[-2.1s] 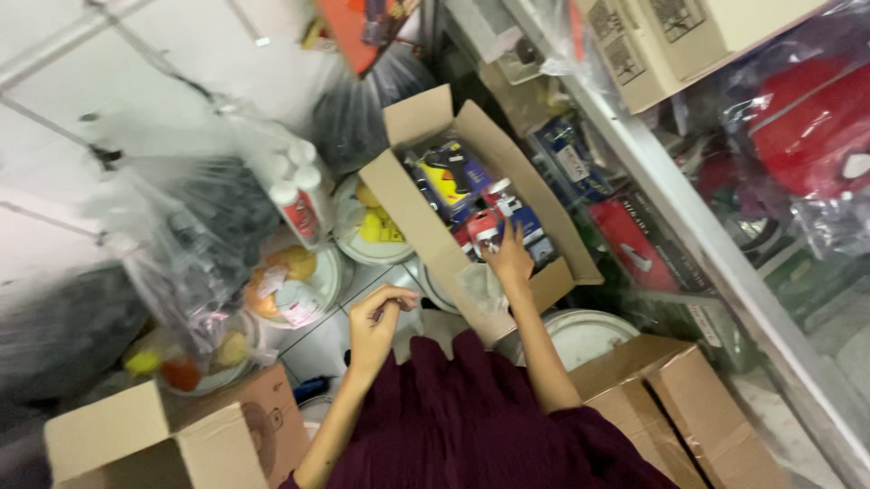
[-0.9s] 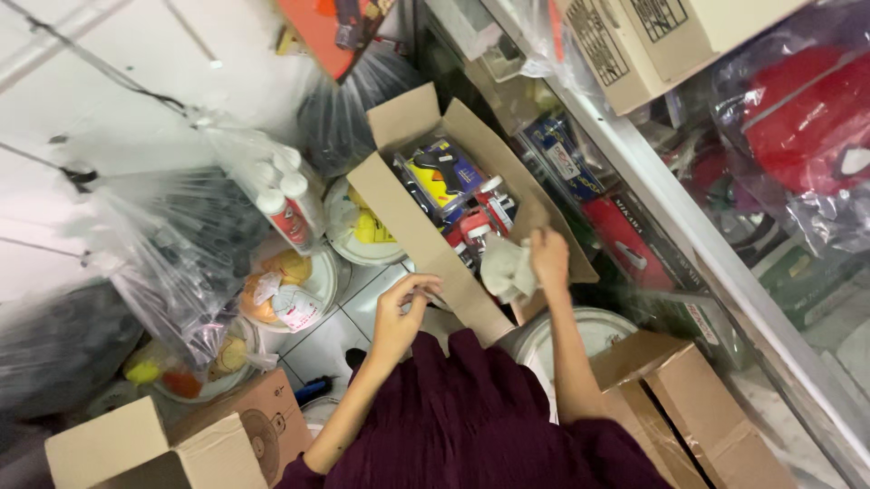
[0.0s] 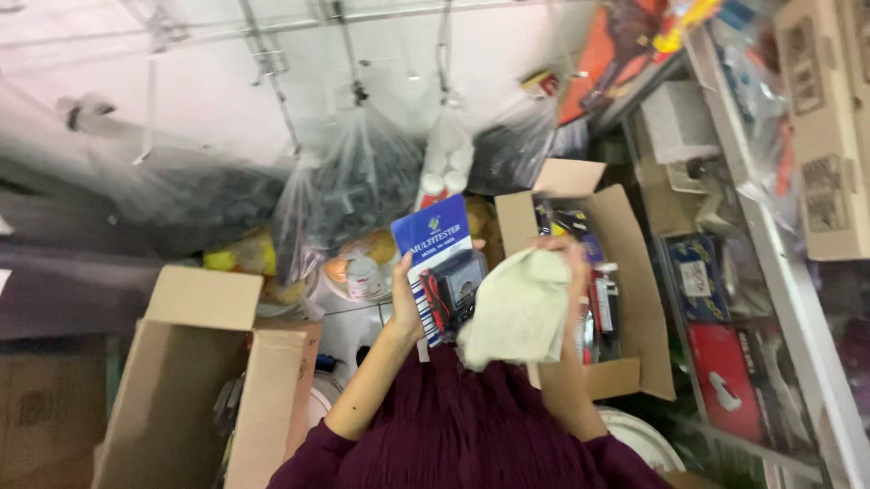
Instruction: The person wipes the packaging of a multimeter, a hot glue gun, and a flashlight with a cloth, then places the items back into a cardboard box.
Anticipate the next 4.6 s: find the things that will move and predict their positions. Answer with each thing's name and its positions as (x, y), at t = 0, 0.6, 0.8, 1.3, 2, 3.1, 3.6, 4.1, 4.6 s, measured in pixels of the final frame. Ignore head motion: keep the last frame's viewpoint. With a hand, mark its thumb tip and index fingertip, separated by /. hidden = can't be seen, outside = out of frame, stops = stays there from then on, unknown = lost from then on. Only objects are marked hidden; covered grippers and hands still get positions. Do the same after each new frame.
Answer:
blue multimeter package: (442, 272) (371, 334) (338, 343) (298, 388) (227, 348) (102, 340) (49, 362) (110, 359) (238, 319)
pale green cloth: (518, 310) (396, 305) (446, 290) (294, 349) (232, 382) (330, 323) (302, 320) (297, 322) (193, 385)
left hand: (407, 250)/(454, 242) (345, 321)/(378, 312) (317, 335)/(346, 319) (312, 379)/(337, 339) (230, 359)/(280, 331) (65, 353)/(155, 273) (1, 344)/(119, 278) (64, 345)/(180, 301) (211, 328)/(269, 320)
right hand: (563, 252)/(530, 246) (400, 285)/(406, 282) (451, 263)/(442, 251) (289, 335)/(300, 322) (222, 419)/(234, 374) (346, 323)/(338, 292) (296, 328)/(296, 312) (281, 313)/(302, 280) (213, 384)/(188, 360)

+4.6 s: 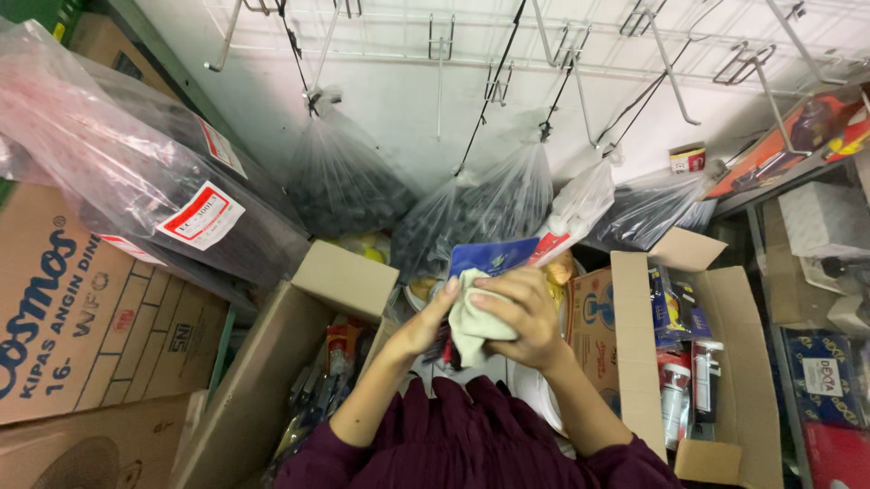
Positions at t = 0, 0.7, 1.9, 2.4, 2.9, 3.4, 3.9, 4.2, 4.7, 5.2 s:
blue multimeter package: (483, 278) (476, 335) (381, 286) (428, 269) (450, 293) (486, 340) (465, 362) (489, 353) (470, 301) (389, 308)
pale green cloth: (476, 318) (554, 280) (497, 316) (462, 331) (495, 268) (496, 236) (473, 311) (548, 274) (483, 352) (438, 337)
left hand: (451, 283)/(487, 290) (463, 312)/(471, 322) (317, 260)/(356, 251) (389, 289)/(428, 255) (411, 304)/(453, 279) (478, 338)/(484, 304) (480, 330)/(482, 290) (491, 376)/(485, 311) (476, 333)/(439, 270) (401, 350)/(334, 291)
right hand: (481, 324)/(488, 293) (555, 272)/(565, 241) (519, 306)/(504, 296) (456, 341)/(463, 325) (504, 273)/(502, 236) (501, 255)/(502, 219) (505, 330)/(499, 284) (583, 267)/(551, 268) (474, 333)/(478, 297) (416, 339)/(416, 299)

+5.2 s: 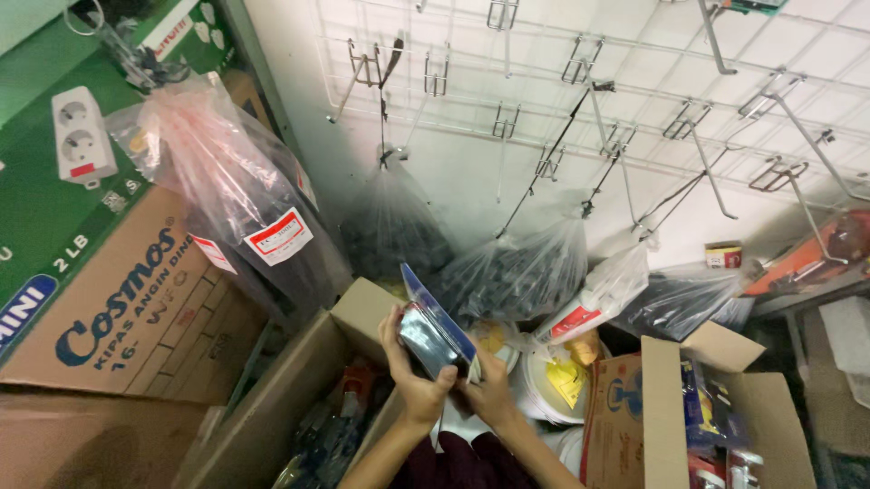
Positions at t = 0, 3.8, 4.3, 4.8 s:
blue multimeter package: (436, 334) hidden hidden outside
pale green cloth: (472, 374) hidden hidden outside

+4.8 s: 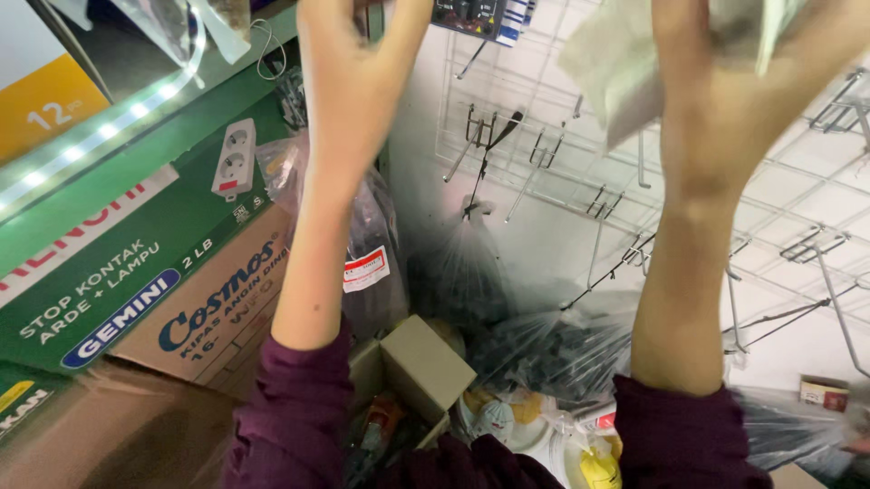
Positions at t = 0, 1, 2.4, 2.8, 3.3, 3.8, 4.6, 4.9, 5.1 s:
pale green cloth: (625, 65) outside outside outside outside outside outside outside outside
right hand: (645, 140)/(689, 114) outside outside outside outside outside outside outside outside

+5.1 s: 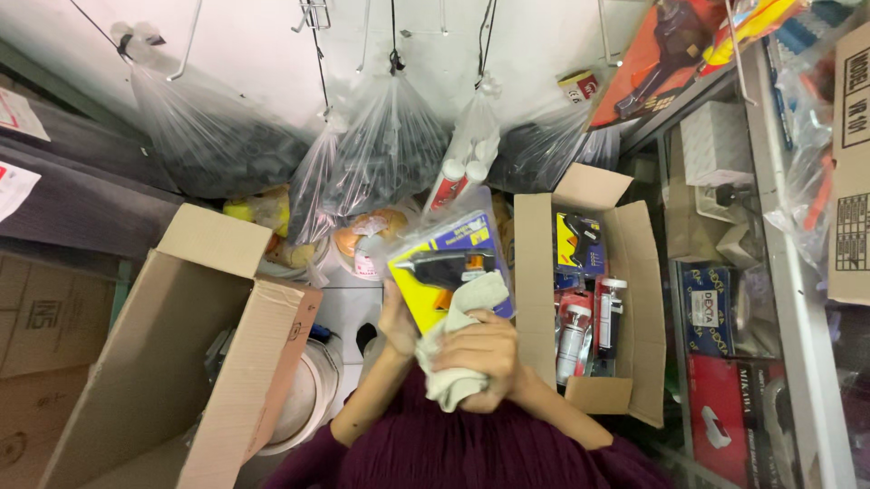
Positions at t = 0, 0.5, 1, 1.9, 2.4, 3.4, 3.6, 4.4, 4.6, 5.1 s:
pale green cloth: (459, 342) (512, 300) (510, 305) (627, 323) (478, 281) (399, 325) (401, 270) (218, 261) (253, 225) (236, 231)
yellow and blue glue gun package: (449, 272) (442, 303) (443, 308) (449, 295) (446, 288) (332, 286) (268, 300) (140, 309) (85, 326) (147, 302)
left hand: (385, 281)/(426, 258) (374, 311)/(417, 268) (379, 323)/(429, 279) (386, 286)/(430, 265) (426, 317)/(447, 257) (299, 349)/(320, 286) (205, 352)/(240, 289) (102, 332)/(63, 286) (49, 333)/(27, 276) (46, 326)/(13, 268)
right hand: (455, 397)/(444, 365) (482, 337)/(495, 250) (481, 343)/(479, 272) (616, 362)/(637, 299) (449, 318)/(469, 300) (404, 341)/(400, 330) (417, 278)/(413, 251) (232, 269)/(241, 223) (267, 214)/(238, 205) (217, 259)/(196, 260)

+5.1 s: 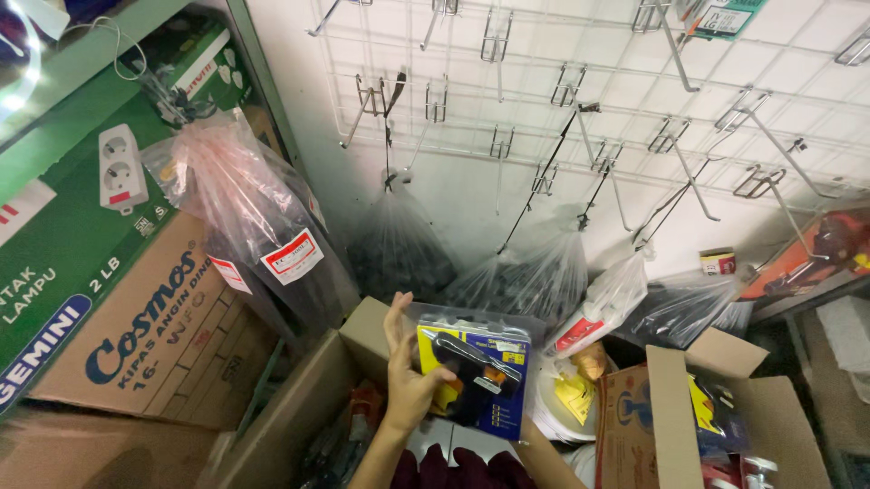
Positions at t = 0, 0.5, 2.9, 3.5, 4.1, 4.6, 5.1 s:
pale green cloth: (540, 328) (525, 330) hidden hidden (598, 147) (606, 363) (701, 466)
yellow and blue glue gun package: (472, 372) (440, 317) outside outside hidden hidden hidden
left hand: (456, 370)/(437, 322) (426, 320)/(399, 288) outside outside (377, 179)/(392, 151) (524, 350)/(533, 347) (728, 383)/(736, 384)
right hand: (499, 349)/(471, 348) (562, 316)/(535, 304) unknown

